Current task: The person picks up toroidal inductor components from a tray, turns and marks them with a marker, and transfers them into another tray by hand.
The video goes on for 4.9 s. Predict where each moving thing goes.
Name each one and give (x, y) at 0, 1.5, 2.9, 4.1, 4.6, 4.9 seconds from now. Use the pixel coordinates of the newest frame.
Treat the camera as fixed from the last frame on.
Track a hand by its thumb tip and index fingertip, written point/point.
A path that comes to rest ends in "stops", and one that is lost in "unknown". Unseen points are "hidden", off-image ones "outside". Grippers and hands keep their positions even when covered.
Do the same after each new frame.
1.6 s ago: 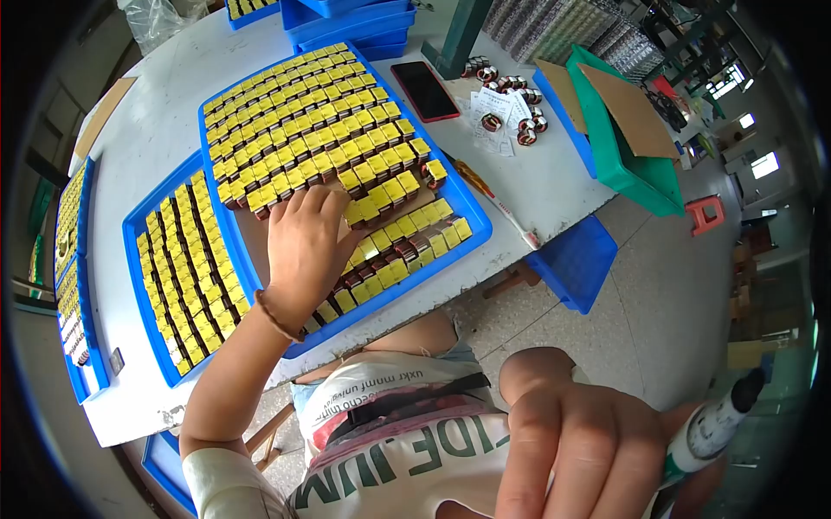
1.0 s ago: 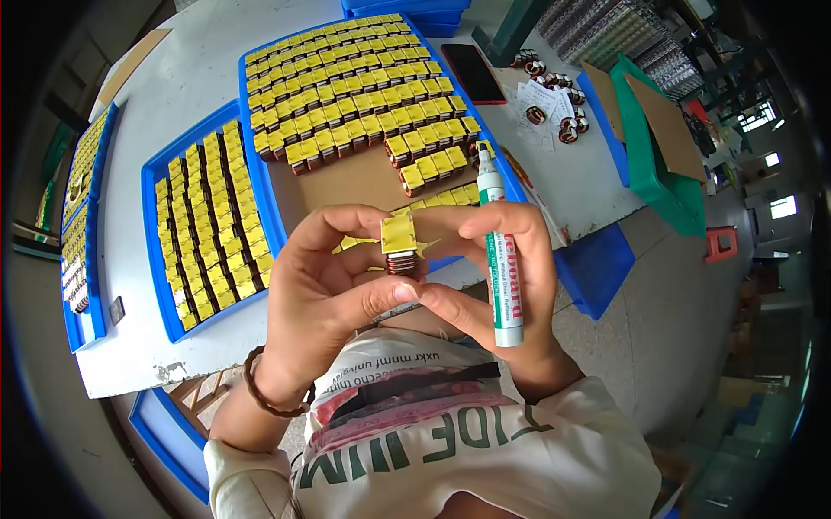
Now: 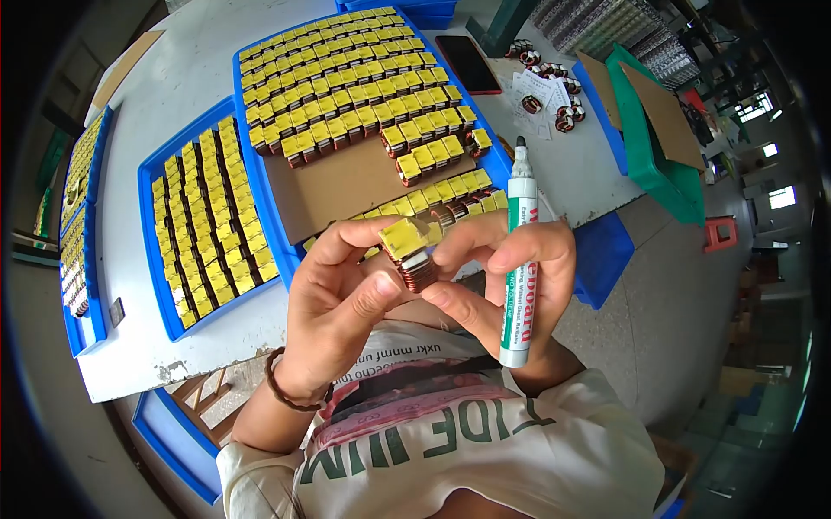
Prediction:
white and green marker: (521, 254) (504, 246) (464, 196) (483, 200) (494, 201) (494, 205)
yellow-based toroidal inductor: (410, 253) (391, 237) (132, 165) hidden (158, 175) (158, 175)
left hand: (393, 284)/(396, 220) (360, 251)/(394, 217) (123, 167)/(134, 160) (152, 168)/(150, 158) (408, 258)/(445, 241) (451, 291)/(489, 285)
right hand: (429, 302)/(496, 256) (415, 286)/(473, 232) (438, 192)/(441, 181) (455, 187)/(465, 184) (466, 185)/(477, 183) (468, 188)/(478, 188)

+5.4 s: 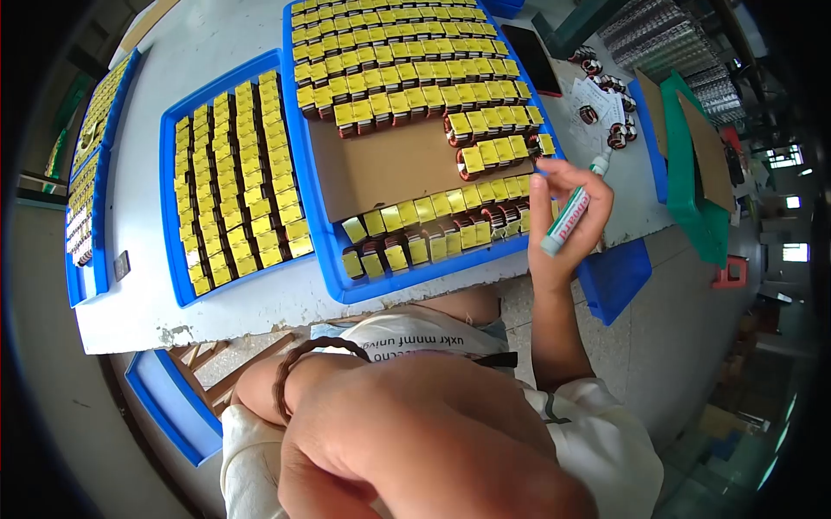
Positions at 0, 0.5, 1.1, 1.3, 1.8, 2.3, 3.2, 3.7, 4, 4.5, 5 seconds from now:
white and green marker: (574, 208) (576, 151) (593, 237) (592, 243) (585, 260) (595, 280) (583, 287) (594, 288) (585, 286) (585, 282) (569, 272)
yellow-based toroidal inductor: (543, 145) (545, 145) (516, 242) (511, 251) (506, 259) (493, 277) (490, 267) (501, 276) (499, 278) (495, 275) (493, 282)
left hand: (519, 429)/(545, 450) (465, 287)/(484, 297) (494, 261)/(504, 226) (493, 285)/(499, 238) (493, 307)/(491, 242) (472, 295)/(480, 257) (486, 312)/(491, 239) (473, 300)/(496, 236) (464, 282)/(499, 231) (458, 280)/(493, 246) (483, 310)/(500, 245)
right hand: (541, 180)/(564, 177) (551, 161)/(569, 138) (531, 252)/(581, 226) (521, 277)/(575, 234) (502, 307)/(565, 246) (500, 325)/(578, 276) (488, 319)/(561, 293) (490, 316)/(573, 285) (492, 321)/(563, 284) (493, 323)/(564, 273) (487, 302)/(548, 253)

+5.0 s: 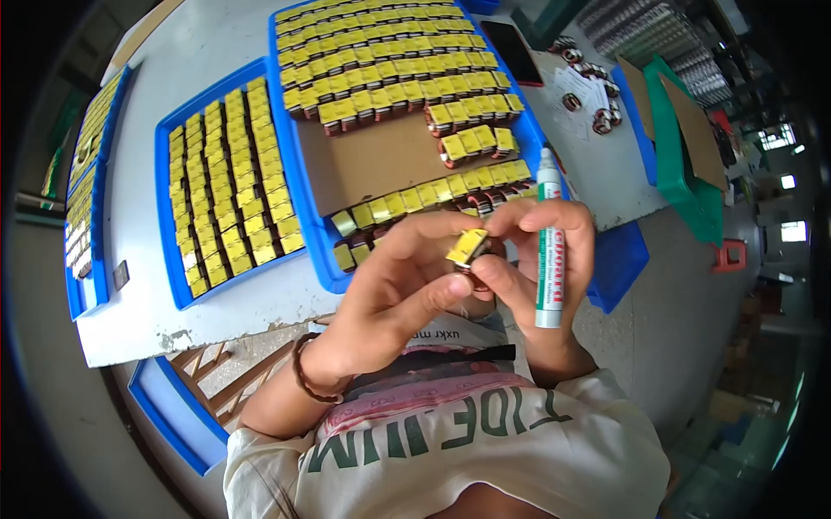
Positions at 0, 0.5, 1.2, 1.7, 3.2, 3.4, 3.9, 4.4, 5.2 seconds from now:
white and green marker: (549, 240) (569, 185) (543, 167) (555, 174) (567, 216) (569, 226) (563, 233) (575, 237) (593, 242)
yellow-based toroidal inductor: (473, 253) (249, 129) (253, 74) stops
yellow-based toroidal inductor: hidden hidden hidden hidden (483, 203) (481, 213) (474, 209) (478, 214) (492, 223)
left hand: (466, 284)/(478, 218) (222, 130)/(248, 110) (247, 76)/(248, 70) (250, 69)/(261, 57) (489, 254)/(467, 173) (485, 262)/(456, 183) (482, 270)/(448, 195) (474, 265)/(464, 186) (462, 243)/(477, 208)
right hand: (470, 276)/(526, 222) (524, 170)/(547, 161) (514, 155)/(524, 150) (528, 158)/(540, 156) (495, 247)/(545, 200) (484, 271)/(535, 207) (476, 277)/(531, 212) (489, 273)/(552, 213) (503, 266)/(576, 219)

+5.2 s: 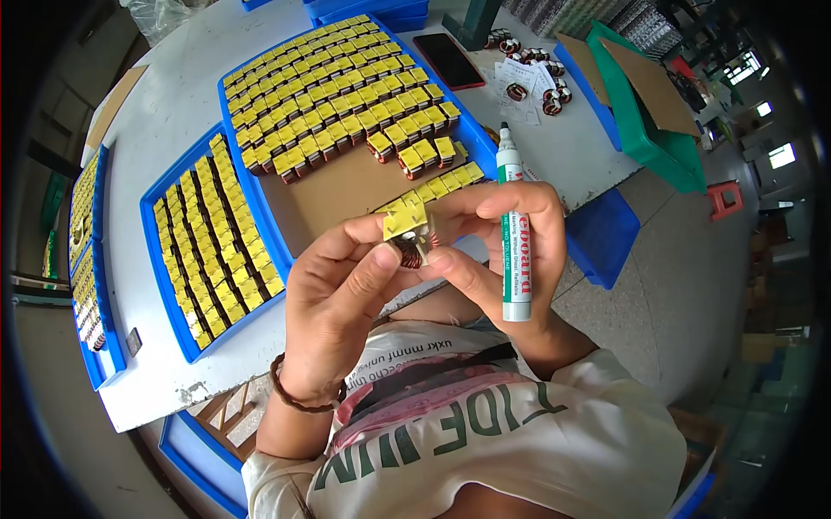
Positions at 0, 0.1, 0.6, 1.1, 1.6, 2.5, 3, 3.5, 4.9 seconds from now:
white and green marker: (514, 224) (518, 224) (511, 223) (494, 243) (503, 235) (489, 226) (475, 204) (466, 199) (454, 198)
yellow-based toroidal inductor: (410, 232) (415, 233) (409, 231) (402, 238) (398, 244) (394, 244) (386, 219) (388, 229) (226, 196)
left hand: (385, 256)/(399, 222) (385, 259)/(399, 222) (384, 258)/(401, 218) (421, 268)/(415, 200) (405, 281)/(395, 193) (362, 251)/(404, 216) (380, 244)/(381, 188) (397, 261)/(394, 205) (212, 208)/(219, 193)
right hand: (432, 268)/(487, 208) (436, 267)/(490, 206) (429, 268)/(487, 203) (418, 287)/(461, 246) (420, 289)/(468, 237) (415, 282)/(458, 221) (411, 238)/(445, 192) (406, 230)/(437, 190) (431, 196)/(427, 185)

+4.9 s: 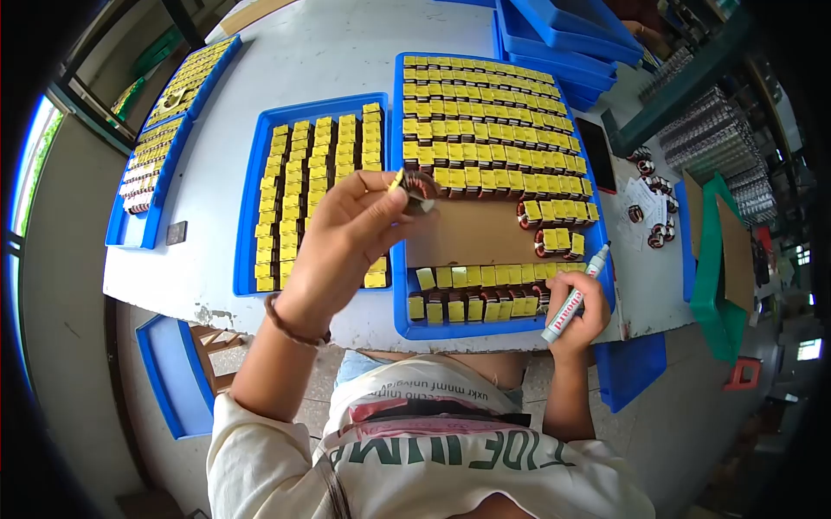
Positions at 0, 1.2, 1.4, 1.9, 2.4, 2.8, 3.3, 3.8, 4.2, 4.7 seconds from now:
white and green marker: (575, 296) (575, 293) (574, 295) (576, 293) (618, 260) (588, 161) (573, 168) (578, 176) (570, 178) (567, 170)
yellow-based toroidal inductor: (414, 192) (353, 111) stops
yellow-based toroidal inductor: (443, 181) (443, 181) (443, 181) (451, 184) (490, 184) (515, 143) (510, 159) (513, 166) (505, 173) (511, 173)
left hand: (393, 194)/(400, 180) (380, 109)/(380, 101) (437, 168)/(443, 142) (443, 195)/(463, 169) (500, 215)/(503, 169) (533, 176)/(507, 117) (525, 189)/(498, 142) (514, 184)/(510, 145) (505, 193)/(501, 150) (514, 197)/(504, 149)
right hand: (556, 283)/(563, 276) (561, 281)/(565, 274) (561, 283)/(565, 276) (561, 290)/(572, 285) (574, 259)/(601, 247) (523, 192)/(557, 144) (516, 198)/(550, 156) (534, 186)/(562, 153) (527, 186)/(551, 156) (521, 186)/(546, 156)

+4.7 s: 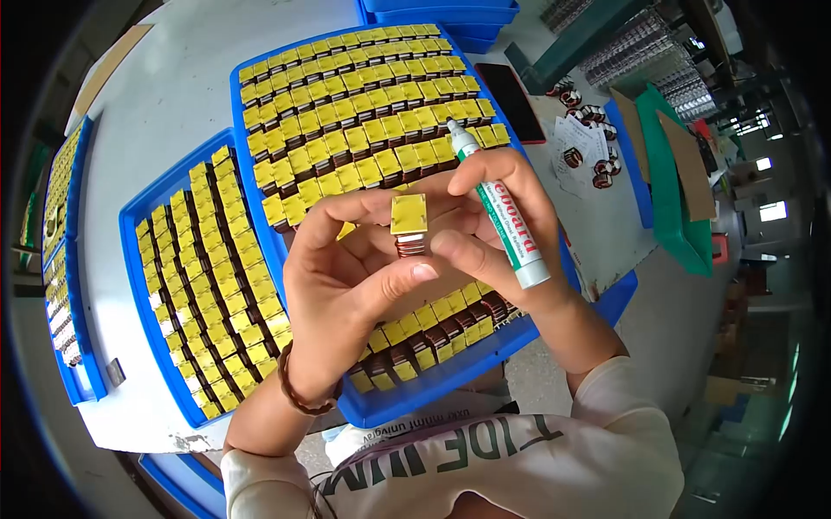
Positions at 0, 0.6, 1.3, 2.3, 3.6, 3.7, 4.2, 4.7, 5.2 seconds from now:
white and green marker: (499, 204) (488, 204) (524, 201) (542, 204) (518, 200) (523, 201) (517, 203) (515, 202) (597, 218)
yellow-based toroidal inductor: (410, 224) (417, 247) (435, 247) (429, 232) (431, 233) (428, 231) (427, 228) (423, 225) (419, 226)
left hand: (427, 274)/(390, 192) (408, 268)/(392, 204) (413, 267)/(401, 225) (417, 260)/(412, 169) (435, 277)/(431, 193) (436, 275)/(433, 195) (437, 272)/(428, 184) (431, 269)/(424, 201) (427, 272)/(418, 206)
right hand: (433, 251)/(460, 188) (437, 255)/(451, 187) (456, 268)/(494, 190) (443, 281)/(515, 198) (446, 249)/(491, 181) (449, 242)/(492, 180) (449, 231)/(486, 183) (449, 236)/(483, 185) (546, 191)/(571, 179)

